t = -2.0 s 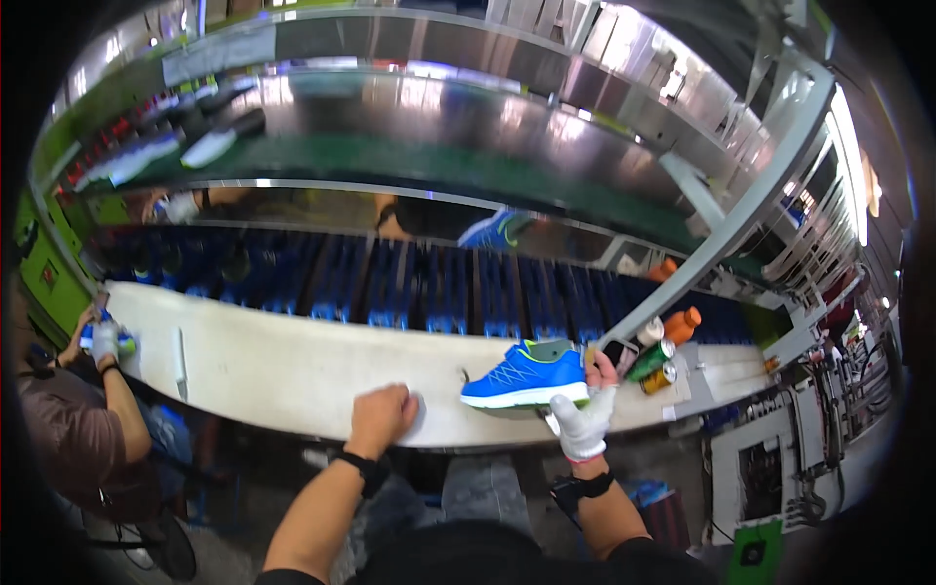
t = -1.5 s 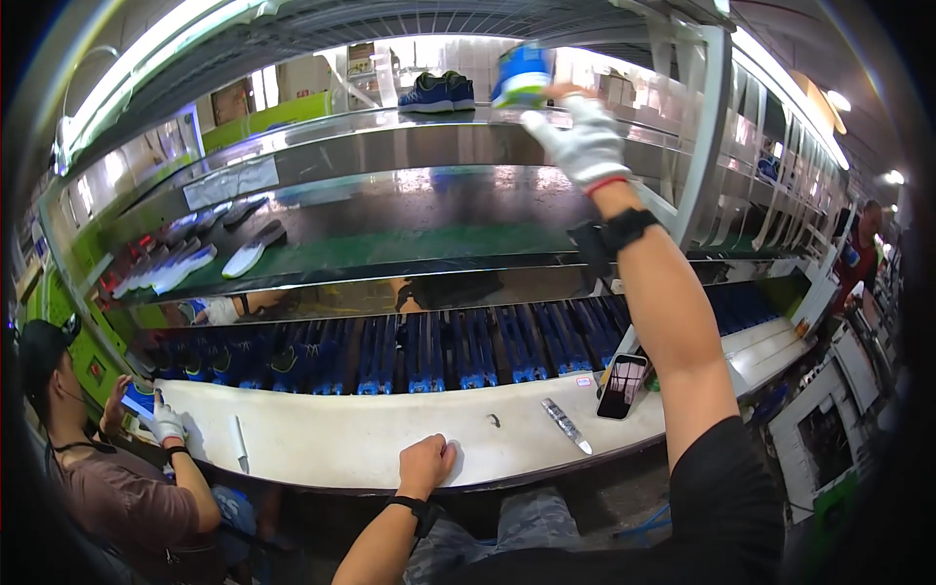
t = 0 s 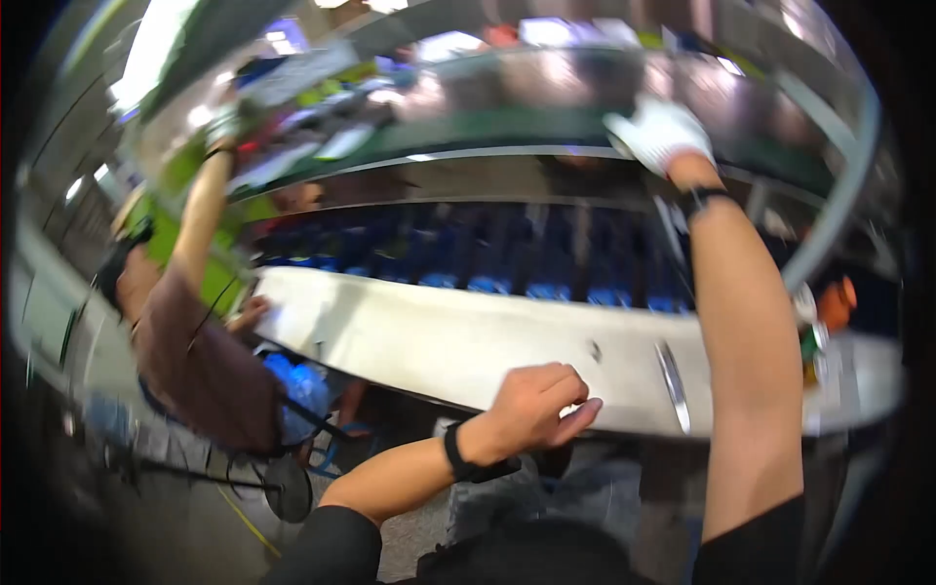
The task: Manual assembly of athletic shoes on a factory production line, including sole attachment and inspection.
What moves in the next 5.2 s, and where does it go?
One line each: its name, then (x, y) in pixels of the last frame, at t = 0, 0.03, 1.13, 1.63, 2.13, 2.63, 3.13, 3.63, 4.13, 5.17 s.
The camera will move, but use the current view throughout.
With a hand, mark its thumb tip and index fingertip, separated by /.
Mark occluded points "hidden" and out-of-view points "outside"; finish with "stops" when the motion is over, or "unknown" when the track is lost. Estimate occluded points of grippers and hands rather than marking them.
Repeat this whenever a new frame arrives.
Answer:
blue shoe upper on a last: hidden hidden (445, 244) (522, 296) (575, 367) (665, 388) (671, 382) (612, 362) (591, 372) (540, 364)
left hand: (595, 402)/(576, 401) (600, 417)/(591, 410) (421, 268)/(412, 225) (471, 295)/(492, 267) (524, 440)/(554, 428) (584, 383)/(596, 357) (620, 428)/(606, 354) (618, 330)/(619, 388) (614, 405)/(618, 375) (611, 409)/(567, 335)
right hand: (614, 120)/(643, 116) (613, 118)/(640, 116) (628, 103)/(647, 110) (631, 102)/(643, 100) (634, 108)/(641, 104) (634, 110)/(646, 111) (634, 114)/(648, 114) (650, 108)/(671, 110) (654, 113)/(669, 118) (640, 104)/(667, 107)

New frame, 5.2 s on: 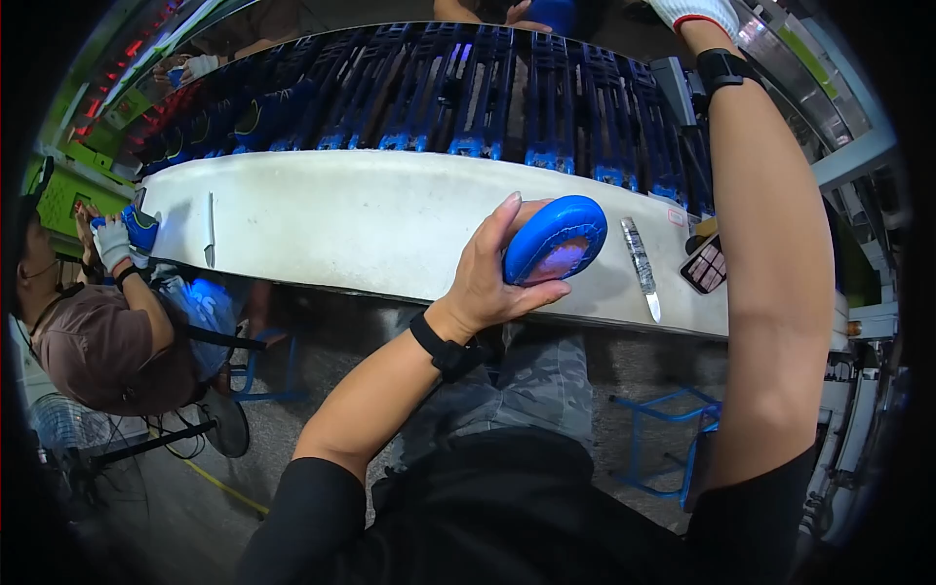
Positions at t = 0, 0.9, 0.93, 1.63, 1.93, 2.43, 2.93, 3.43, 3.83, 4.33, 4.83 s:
blue shoe upper on a last: (554, 241) (506, 249) (507, 252) (499, 199) (497, 227) (534, 230) (513, 243) (520, 263) (558, 276) (553, 286) (546, 299)
white and lime shoe sole: hidden hidden hidden outside outside outside (652, 267) (644, 289) (624, 353) (559, 347) (556, 356)
left hand: (565, 294)/(516, 197) (514, 181)/(500, 163) (526, 183)/(512, 157) (561, 233)/(550, 216) (553, 258)/(548, 245) (583, 270)/(587, 251) (573, 277)/(575, 263) (539, 271)/(507, 220) (529, 296)/(550, 257) (550, 358)/(512, 330) (546, 373)/(503, 347)
right hand: outside outside outside outside (307, 11)/outside outside (665, 305)/(689, 302) (638, 308)/(661, 291) (655, 348)/(642, 324) (548, 358)/(585, 340) (541, 370)/(592, 353)

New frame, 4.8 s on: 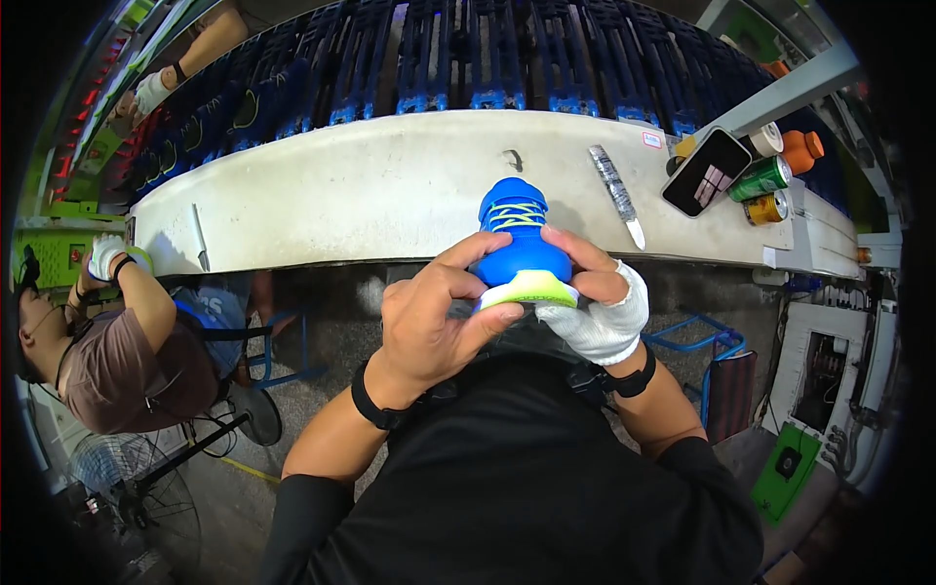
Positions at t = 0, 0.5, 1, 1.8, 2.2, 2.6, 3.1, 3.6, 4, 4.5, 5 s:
blue shoe upper on a last: (518, 237) (490, 230) (453, 238) (565, 240) (549, 240) (558, 253) (532, 252) (460, 185) (427, 176) (486, 168) (508, 163)
white and lime shoe sole: (528, 291) (484, 277) (455, 281) (579, 284) (576, 299) (567, 306) (545, 296) (515, 162) (486, 147) (526, 145) (543, 169)
left hand: (527, 310)/(480, 289) (474, 293)/(428, 257) (445, 315)/(414, 232) (547, 288)/(537, 262) (551, 307)/(532, 292) (539, 307)/(525, 273) (445, 260)/(466, 216) (449, 222)/(436, 149) (421, 205)/(388, 133) (473, 189)/(447, 122) (501, 168)/(493, 93)
right hand: (526, 307)/(573, 285) (487, 290)/(536, 279) (486, 290)/(504, 266) (553, 317)/(597, 232) (559, 327)/(597, 241) (568, 334)/(593, 275) (642, 276)/(611, 250) (474, 231)/(470, 93) (549, 95)/(497, 74) (548, 102)/(498, 78) (536, 70)/(504, 66)

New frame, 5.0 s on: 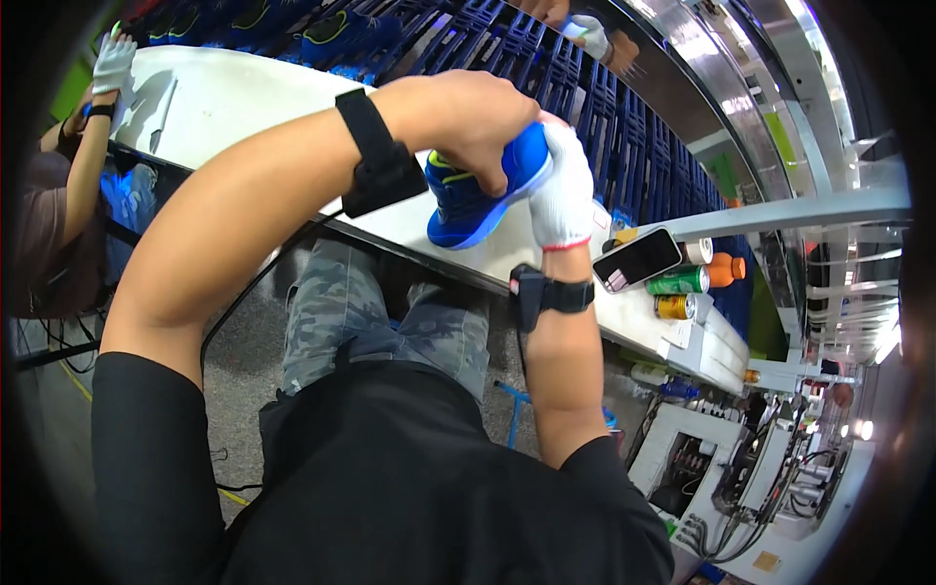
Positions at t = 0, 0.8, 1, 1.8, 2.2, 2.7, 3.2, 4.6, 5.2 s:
blue shoe upper on a last: (486, 187) (410, 224) (391, 219) (440, 226) (489, 244) (700, 178) hidden hidden hidden
white and lime shoe sole: (512, 205) (381, 274) (361, 270) (419, 275) (475, 297) (632, 255) outside hidden hidden
blue shoe upper on a last: (348, 34) (348, 34) (348, 34) (348, 34) (348, 34) (348, 34) (348, 34) (397, 107) (425, 136)
left hand: (489, 186)/(511, 126) (378, 308)/(416, 200) (363, 290)/(386, 202) (429, 293)/(440, 162) (395, 155)/(391, 152) (399, 185)/(387, 183) (389, 180)/(379, 177) (317, 99)/(331, 110) (455, 214)/(493, 185)
right hand: (553, 126)/(528, 110) (404, 277)/(439, 268) (383, 281)/(416, 265) (425, 296)/(480, 214) (450, 331)/(546, 243) (735, 369)/(738, 225) outside/(682, 10) (653, 19)/(664, 35) outside

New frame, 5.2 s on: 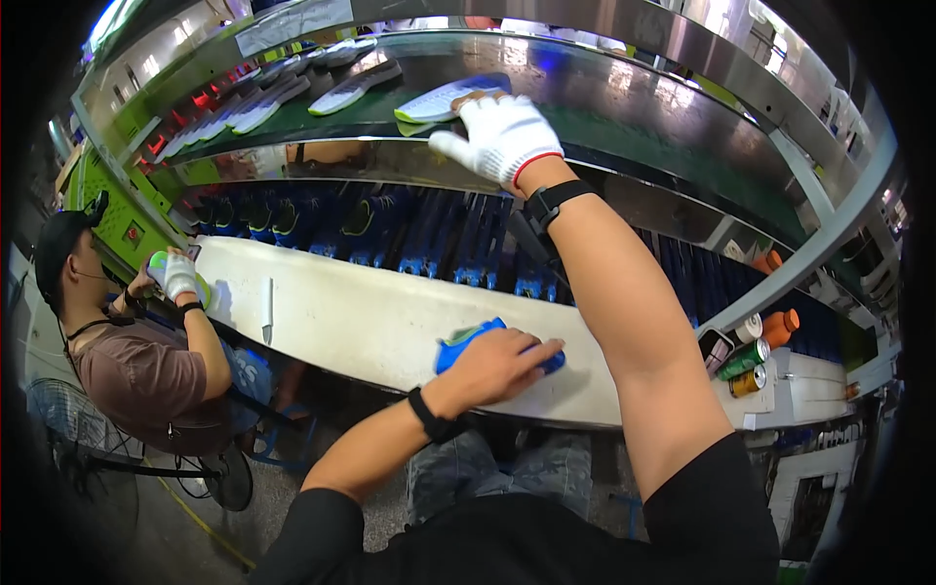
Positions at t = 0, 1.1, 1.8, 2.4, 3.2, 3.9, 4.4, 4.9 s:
blue shoe upper on a last: (490, 348) (556, 386) (562, 390) (561, 376) (502, 391) (533, 402) (555, 408) (548, 417)
white and lime shoe sole: (450, 101) (567, 431) (544, 430) (511, 408) (462, 420) (501, 431) (578, 440) (564, 457)
left hand: (534, 373)/(558, 344) (529, 414)/(521, 403) (543, 442)/(517, 422) (505, 415)/(477, 396) (452, 432)/(440, 374) (488, 446)/(513, 388) (558, 445)/(546, 425) (553, 463)/(530, 433)
right hand: (439, 143)/(465, 103) (583, 441)/(585, 423) (543, 445)/(570, 428) (517, 420)/(551, 415) (498, 426)/(519, 413) (529, 428)/(548, 392) (551, 456)/(589, 412) (556, 474)/(579, 440)

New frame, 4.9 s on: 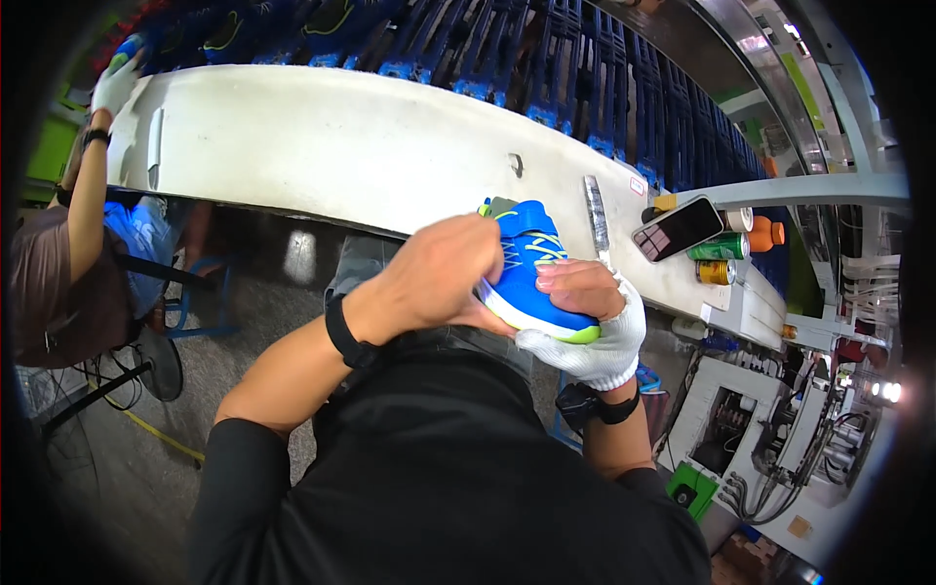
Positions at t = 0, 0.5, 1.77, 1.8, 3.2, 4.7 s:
blue shoe upper on a last: (532, 266) (513, 247) (515, 178) (520, 183) (416, 213) (790, 175)
white and lime shoe sole: (526, 320) (518, 288) (566, 166) (571, 171) (398, 263) (757, 231)
left hand: (507, 325)/(483, 282) (420, 244)/(457, 200) (507, 192)/(503, 121) (511, 195)/(513, 126) (408, 280)/(415, 198) (462, 187)/(436, 189)
right hand: (514, 342)/(552, 301) (610, 298)/(604, 267) (595, 141)/(565, 100) (605, 150)/(572, 105) (428, 276)/(462, 265) (738, 199)/(840, 195)

